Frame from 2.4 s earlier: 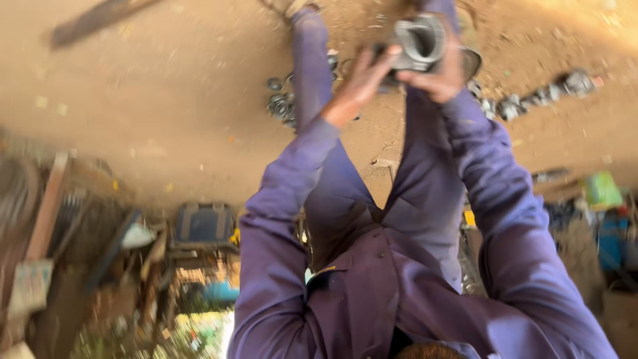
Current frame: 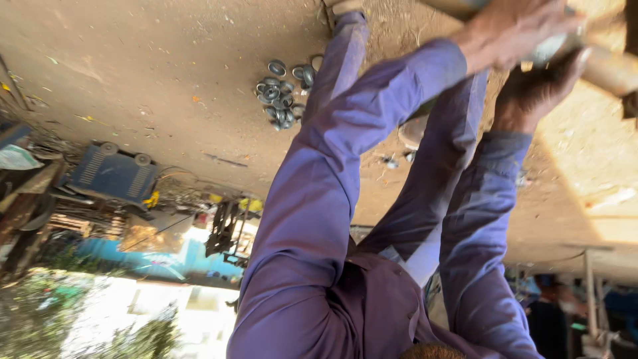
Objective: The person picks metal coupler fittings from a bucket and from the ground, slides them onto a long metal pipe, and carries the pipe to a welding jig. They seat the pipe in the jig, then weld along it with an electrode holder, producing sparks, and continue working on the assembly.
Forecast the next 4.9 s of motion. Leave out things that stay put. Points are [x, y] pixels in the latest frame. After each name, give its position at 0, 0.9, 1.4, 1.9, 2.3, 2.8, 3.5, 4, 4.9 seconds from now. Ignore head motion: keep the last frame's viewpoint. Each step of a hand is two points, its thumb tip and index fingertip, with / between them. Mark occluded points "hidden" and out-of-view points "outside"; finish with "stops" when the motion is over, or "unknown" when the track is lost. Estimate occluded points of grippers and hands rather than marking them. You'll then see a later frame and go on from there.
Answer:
long rusty metal pipe: [518, 30] [428, 5] [415, 6] [312, 55] [268, 77] [279, 129] [449, 178] [468, 204] [458, 201]
wide flared metal coupler cup: hidden [456, 25] [466, 32] [422, 98] [455, 144] [457, 175] [481, 200] [455, 184] [450, 189]
narrow metal coupler ring: hidden hidden hidden hidden hidden hidden [284, 112] [351, 152] hidden
right hand: [589, 59]/[577, 25] outside/[636, 72] [488, 54]/[507, 20] [442, 123]/[455, 109] [470, 172]/[481, 157] [466, 198]/[479, 187] [449, 211]/[498, 187] [468, 209]/[485, 193] [460, 212]/[476, 206]

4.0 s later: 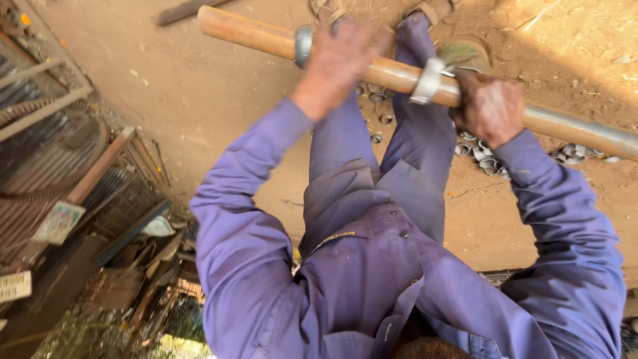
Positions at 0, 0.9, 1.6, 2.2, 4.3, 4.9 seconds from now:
long rusty metal pipe: [439, 88] [434, 92] [438, 104] [437, 44] outside outside
wide flared metal coupler cup: [428, 81] [423, 86] [361, 65] hidden hidden hidden
narrow metal coupler ring: [303, 47] hidden [273, 4] hidden hidden hidden
left hand: [351, 64]/[384, 34] [307, 82]/[323, 26] [339, 95]/[385, 37] [380, 24]/outside outside outside
right hand: [453, 104]/[458, 78] [446, 109]/[454, 92] [422, 107]/[429, 95] [429, 36]/[434, 32] unknown

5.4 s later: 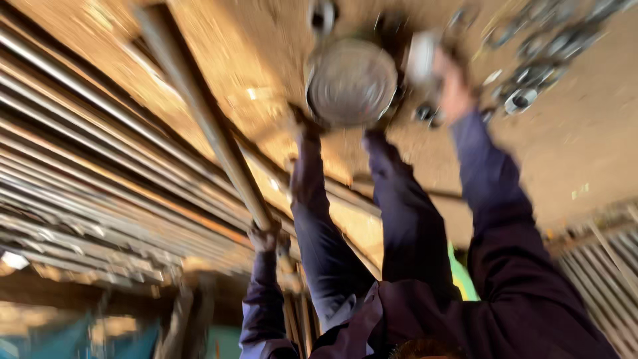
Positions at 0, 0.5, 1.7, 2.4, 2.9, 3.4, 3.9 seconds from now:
long rusty metal pipe: [254, 204] [167, 214] outside hidden hidden hidden hidden
wide flared metal coupler cup: [424, 55] [388, 181] hidden hidden hidden hidden hidden
narrow metal coupler ring: [423, 70] [381, 194] hidden hidden hidden hidden hidden
left hand: [283, 218]/[269, 212] [201, 239]/[182, 224] outside unknown
right hand: [426, 71]/[430, 51] [411, 178]/[382, 141] unknown

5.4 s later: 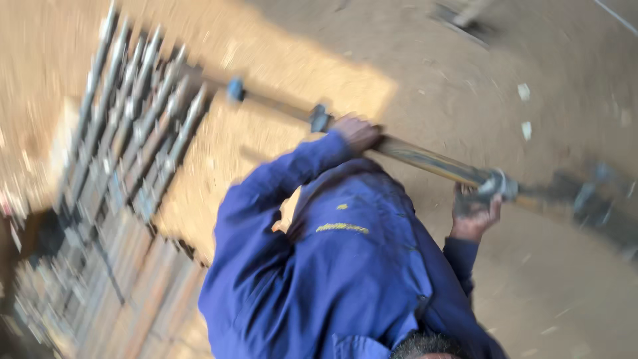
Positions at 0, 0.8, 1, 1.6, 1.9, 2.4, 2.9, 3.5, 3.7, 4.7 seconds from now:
long rusty metal pipe: [389, 146] [410, 11] outside outside outside outside outside outside outside outside
wide flared metal coupler cup: [320, 119] outside outside outside outside outside outside outside outside hidden
narrow metal coupler ring: [236, 90] outside outside outside outside outside outside outside outside outside
wide flared metal coupler cup: [501, 185] [484, 89] [479, 68] outside outside outside outside outside outside outside
narrow metal coupler ring: [486, 186] [471, 78] [468, 55] outside outside outside outside outside outside outside
left hand: [368, 141]/[372, 134] outside outside outside outside outside outside outside outside outside
right hand: [499, 198]/[493, 175] [484, 91]/[482, 78] [478, 70]/[481, 59] outside outside outside outside outside outside outside

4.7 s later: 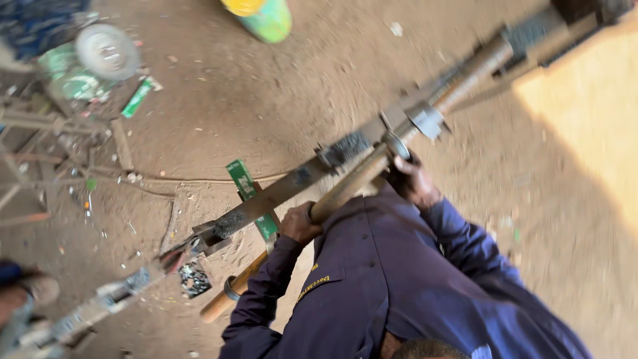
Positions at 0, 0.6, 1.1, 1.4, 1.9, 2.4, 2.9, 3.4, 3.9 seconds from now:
long rusty metal pipe: [351, 184] [316, 123] [271, 117] [245, 81] [207, 100] [217, 90] [338, 82] [360, 150] [362, 178]
wide flared metal coupler cup: hidden hidden [286, 155] [271, 116] [232, 133] [248, 113] [414, 87] [440, 138] [432, 141]
narrow metal coupler ring: [232, 288] [282, 284] [321, 249] [330, 198] [285, 203] [323, 170] [532, 110] [533, 128] [541, 91]
wide flared metal coupler cup: [426, 120] outside outside outside [128, 6] [137, 40] [146, 76] [241, 182] [237, 248]
narrow metal coupler ring: [396, 146] [339, 34] hidden hidden hidden hidden [188, 78] [270, 180] [253, 239]
left hand: [321, 227]/[317, 206] [318, 176]/[308, 159] [273, 100]/[274, 100] [240, 64]/[246, 67] [208, 76]/[211, 78] [205, 59]/[209, 62] [368, 90]/[368, 86] [296, 191]/[283, 175] [310, 224]/[300, 204]
right hand: [399, 159]/[386, 140] [374, 147]/[357, 134] [396, 131]/[379, 114] [400, 110]/[384, 89] [398, 152]/[378, 129] [361, 100]/[350, 72] [260, 99]/[259, 78] [313, 166]/[314, 162] [313, 210]/[311, 204]

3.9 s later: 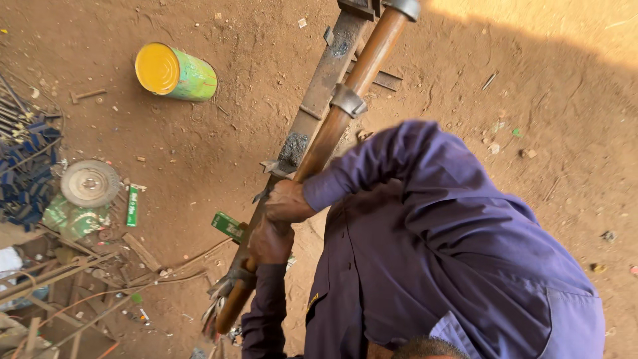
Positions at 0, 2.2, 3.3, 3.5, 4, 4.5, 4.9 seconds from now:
long rusty metal pipe: [311, 165] [321, 139] [310, 128] [311, 132] [312, 128] [318, 128] [329, 116]
wide flared metal coupler cup: [348, 101] [340, 95] [335, 50] [335, 55] [334, 54] [338, 54] [352, 50]
wide flared metal coupler cup: [235, 279] hidden [255, 227] [259, 229] [258, 227] [274, 221] [286, 223]
narrow metal coupler ring: [246, 265] hidden [280, 186] [279, 199] [296, 164] [304, 158] [311, 157]
left hand: [288, 227]/[272, 215] [288, 207]/[280, 190] [289, 186]/[269, 169] [286, 208]/[266, 194] [310, 170]/[284, 156] [292, 222]/[260, 206] [290, 223]/[278, 216]
right hand: [285, 214]/[280, 210] [366, 24]/outside [312, 141]/[302, 135] [317, 140]/[306, 136] [312, 140]/[303, 136] [320, 137]/[311, 135] [323, 138]/[318, 131]

